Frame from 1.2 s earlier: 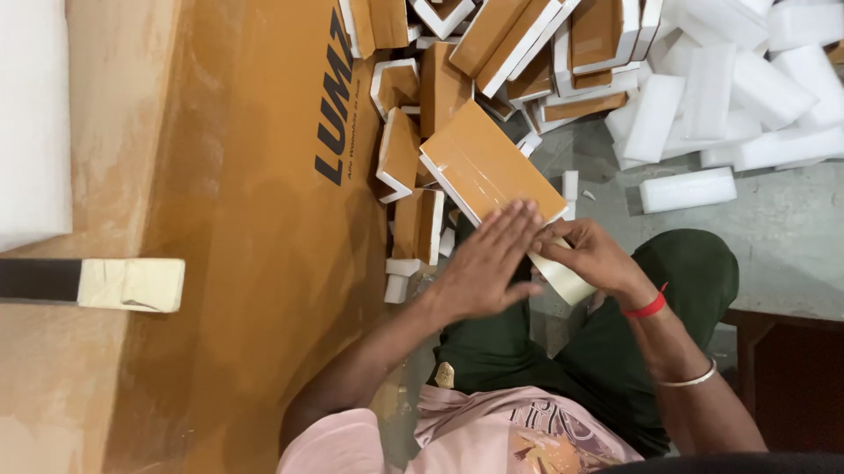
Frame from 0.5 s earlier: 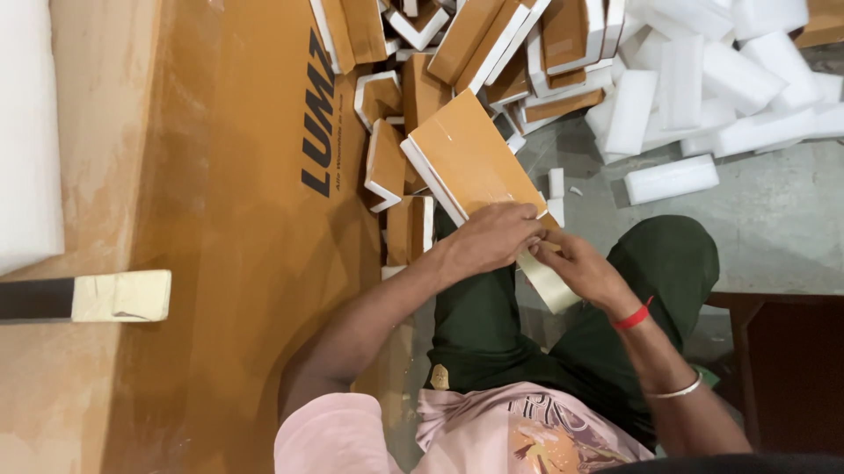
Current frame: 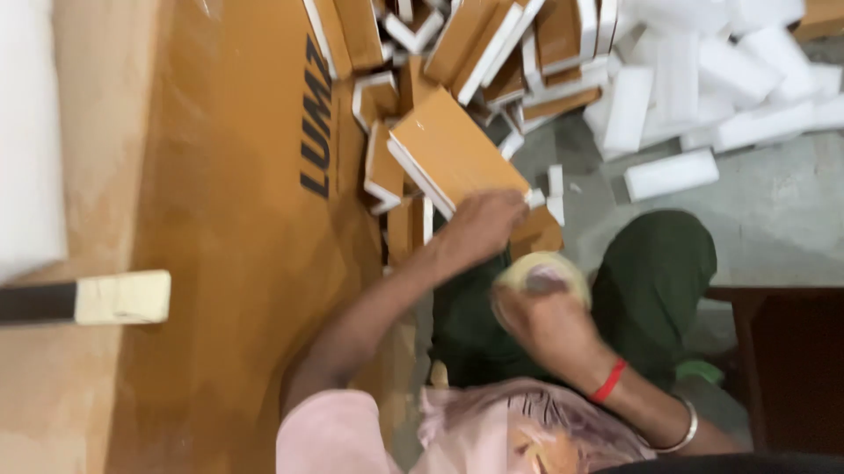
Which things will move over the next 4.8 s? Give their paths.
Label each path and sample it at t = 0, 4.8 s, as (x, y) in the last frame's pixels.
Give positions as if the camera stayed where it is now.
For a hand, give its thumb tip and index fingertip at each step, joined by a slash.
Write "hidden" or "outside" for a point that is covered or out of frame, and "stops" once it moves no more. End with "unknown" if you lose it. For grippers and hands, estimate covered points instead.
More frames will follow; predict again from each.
cardboard and foam corner protector: (456, 154) (487, 191)
left hand: (516, 228)/(519, 222) (537, 148)/(526, 131)

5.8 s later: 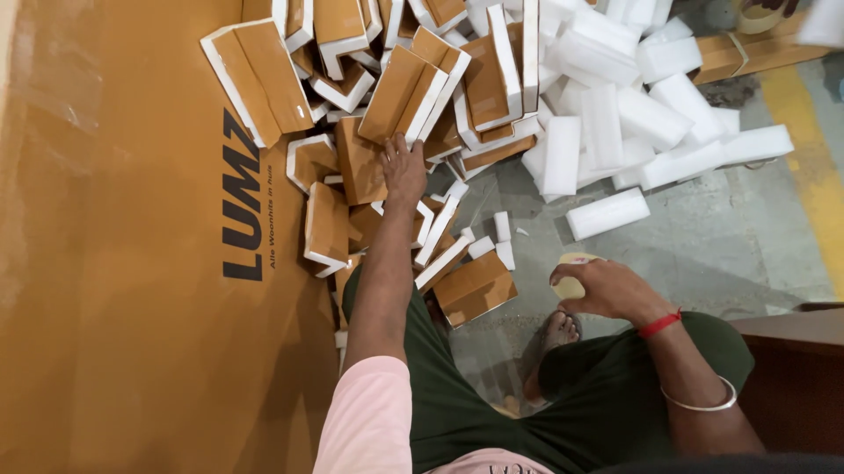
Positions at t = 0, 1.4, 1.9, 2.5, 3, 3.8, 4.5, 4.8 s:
roll of clear packing tape: (575, 276) (729, 264) (683, 224) (700, 249) (765, 232) (615, 237) (637, 292) (638, 298)
cardboard and foam corner protector: (401, 97) (818, 166) (792, 133) (763, 139) (707, 151) (546, 256) (556, 254) (560, 253)
white foam block: (561, 155) (561, 155) (542, 156) (535, 162) (526, 169) (513, 285) (536, 287) (541, 288)
left hand: (414, 167)/(417, 143) (584, 153)/(586, 123) (541, 191)/(505, 185) unknown
right hand: (565, 309)/(556, 283) (787, 220)/(762, 224) (762, 226)/(736, 213) (761, 213)/(722, 208) (697, 217)/(720, 199) (591, 304)/(602, 261) (606, 320)/(623, 281) (597, 331)/(627, 279)

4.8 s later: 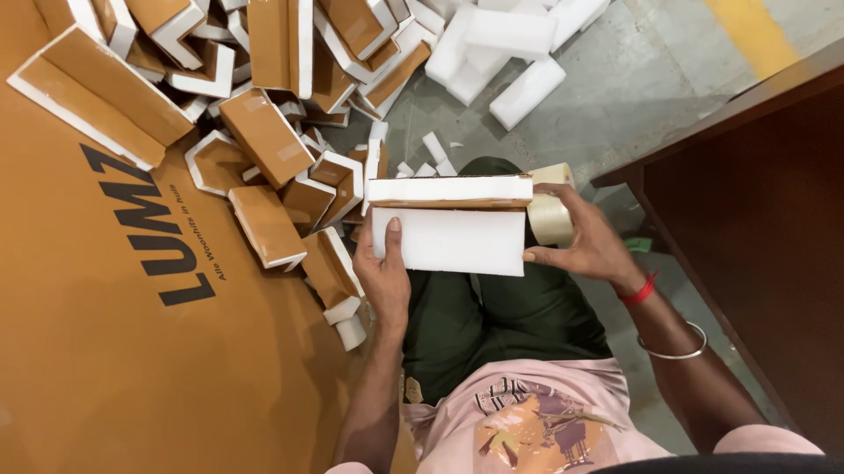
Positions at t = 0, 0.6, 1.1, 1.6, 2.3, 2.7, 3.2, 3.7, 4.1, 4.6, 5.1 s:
roll of clear packing tape: (551, 204) (556, 204) (622, 198) (513, 266) (637, 215) (599, 220) (600, 227) (613, 239) (617, 250) (625, 247) (618, 252)
cardboard and foam corner protector: (451, 196) (453, 190) (453, 199) (453, 199) (453, 199) (453, 199) (471, 203) (513, 192) (527, 191) (522, 199) (510, 213)
white foam block: (450, 241) (458, 232) (454, 244) (454, 244) (454, 244) (454, 244) (471, 244) (500, 233) (514, 231) (516, 238) (506, 251)
left hand: (396, 221)/(376, 201) (399, 239)/(374, 202) (429, 290)/(386, 239) (432, 250)/(423, 245) (318, 231)/(294, 240) (367, 216)/(338, 224) (398, 210)/(374, 208) (413, 192)/(397, 197) (436, 194)/(445, 193) (435, 207)/(454, 204) (455, 230)/(448, 204)
right hand: (525, 256)/(534, 189) (538, 239)/(538, 190) (579, 243)/(600, 191) (541, 308)/(511, 225) (619, 216)/(605, 176) (593, 223)/(581, 170) (566, 233)/(560, 170) (594, 236)/(585, 191) (600, 239)/(593, 194) (604, 240)/(595, 189) (597, 249)/(587, 195)

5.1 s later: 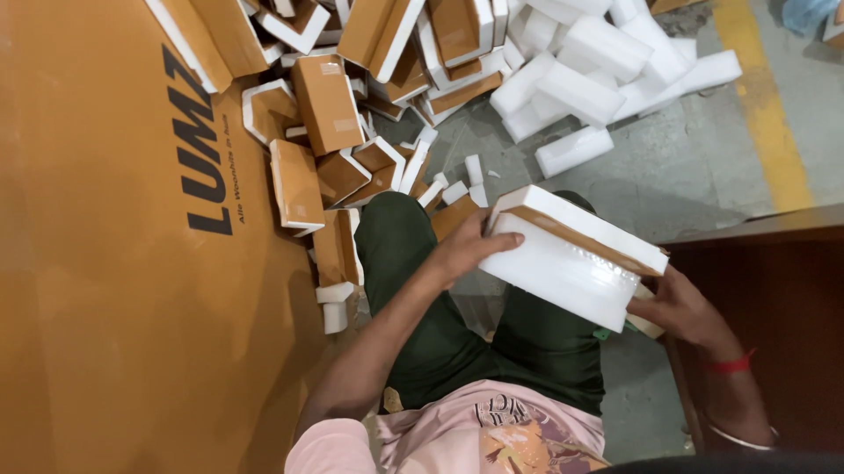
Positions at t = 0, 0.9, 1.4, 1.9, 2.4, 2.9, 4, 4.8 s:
roll of clear packing tape: (644, 312) (639, 298) (627, 294) (672, 255) (749, 241) (705, 243) (619, 296) (631, 278)
cardboard and foam corner protector: (580, 237) (589, 225) (584, 202) (623, 169) (722, 164) (679, 205) (580, 182) (586, 197)
white foam block: (561, 273) (567, 254) (564, 232) (602, 215) (665, 205) (636, 188) (535, 225) hidden
left hand: (519, 240)/(506, 220) (562, 301)/(592, 265) (569, 272)/(603, 259) (579, 261)/(597, 193) (637, 249)/(627, 164) (634, 223)/(605, 154) (491, 140)/(496, 136) (559, 200)/(545, 148)
right hand: (626, 303)/(627, 254) (613, 299)/(618, 238) (607, 290)/(610, 229) (685, 252)/(669, 199) (826, 199)/(771, 190) (780, 223)/(747, 217) (614, 286)/(595, 289) (612, 251)/(600, 251)

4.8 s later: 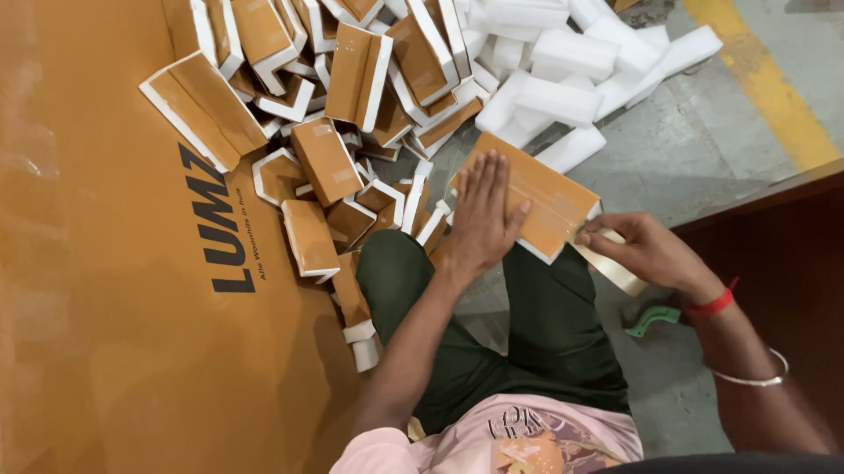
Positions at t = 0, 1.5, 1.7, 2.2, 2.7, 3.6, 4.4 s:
roll of clear packing tape: (611, 262) (561, 332) (574, 328) (580, 328) (576, 273) (539, 288) (549, 281)
cardboard and foam corner protector: (530, 196) (491, 183) (480, 188) (461, 221) (450, 217) hidden hidden
white foam block: hidden hidden hidden (491, 238) (454, 247) hidden hidden
left hand: (524, 201)/(500, 155) (568, 217)/(580, 198) (544, 210)/(544, 165) (508, 240)/(481, 189) (469, 228)/(456, 194) (398, 178)/(387, 178) (444, 262)/(426, 282)
right hand: (585, 240)/(578, 241) (542, 335)/(535, 324) (553, 328)/(543, 319) (553, 323)/(548, 315) (571, 264)/(557, 262) (513, 293)/(514, 294) (520, 298)/(521, 297)

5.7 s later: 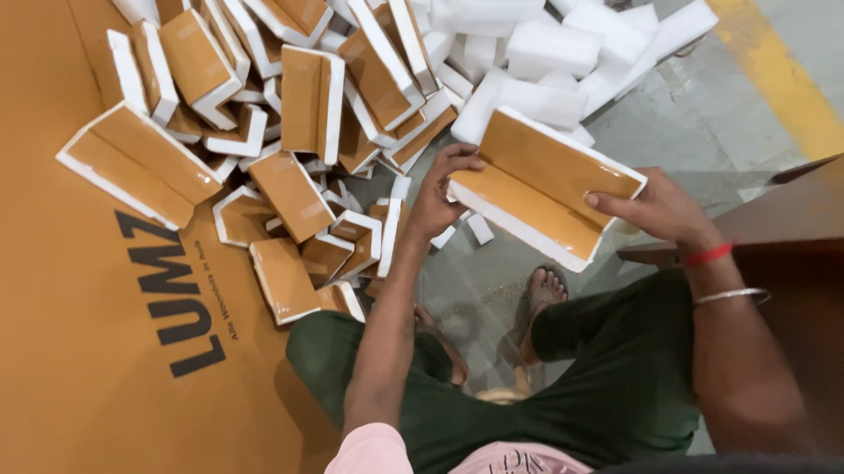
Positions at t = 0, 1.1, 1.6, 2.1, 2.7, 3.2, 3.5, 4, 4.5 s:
roll of clear packing tape: hidden hidden (673, 185) (665, 187) (656, 190) (646, 185) hidden hidden hidden
cardboard and foam corner protector: (546, 187) (590, 133) (653, 76) (651, 67) (629, 68) (605, 71) (568, 92) (578, 106) (584, 220)
white foam block: (539, 101) (539, 101) (539, 101) (539, 101) (539, 101) (539, 101) (542, 91) (501, 147) (357, 282)
left hand: (484, 204)/(481, 166) (475, 144)/(483, 148) (513, 250)/(510, 230) (563, 161)/(544, 144) (550, 146)/(543, 141) (521, 144)/(524, 102) (533, 133)/(524, 105) (494, 187)/(482, 140) (363, 283)/(321, 236)
right hand: (593, 204)/(594, 193) (622, 174)/(630, 164) (677, 133)/(676, 133) (681, 138)/(682, 134) (662, 138)/(656, 141) (646, 138)/(645, 139) (612, 156)/(620, 155) (612, 154)/(623, 156) (621, 202)/(626, 177)

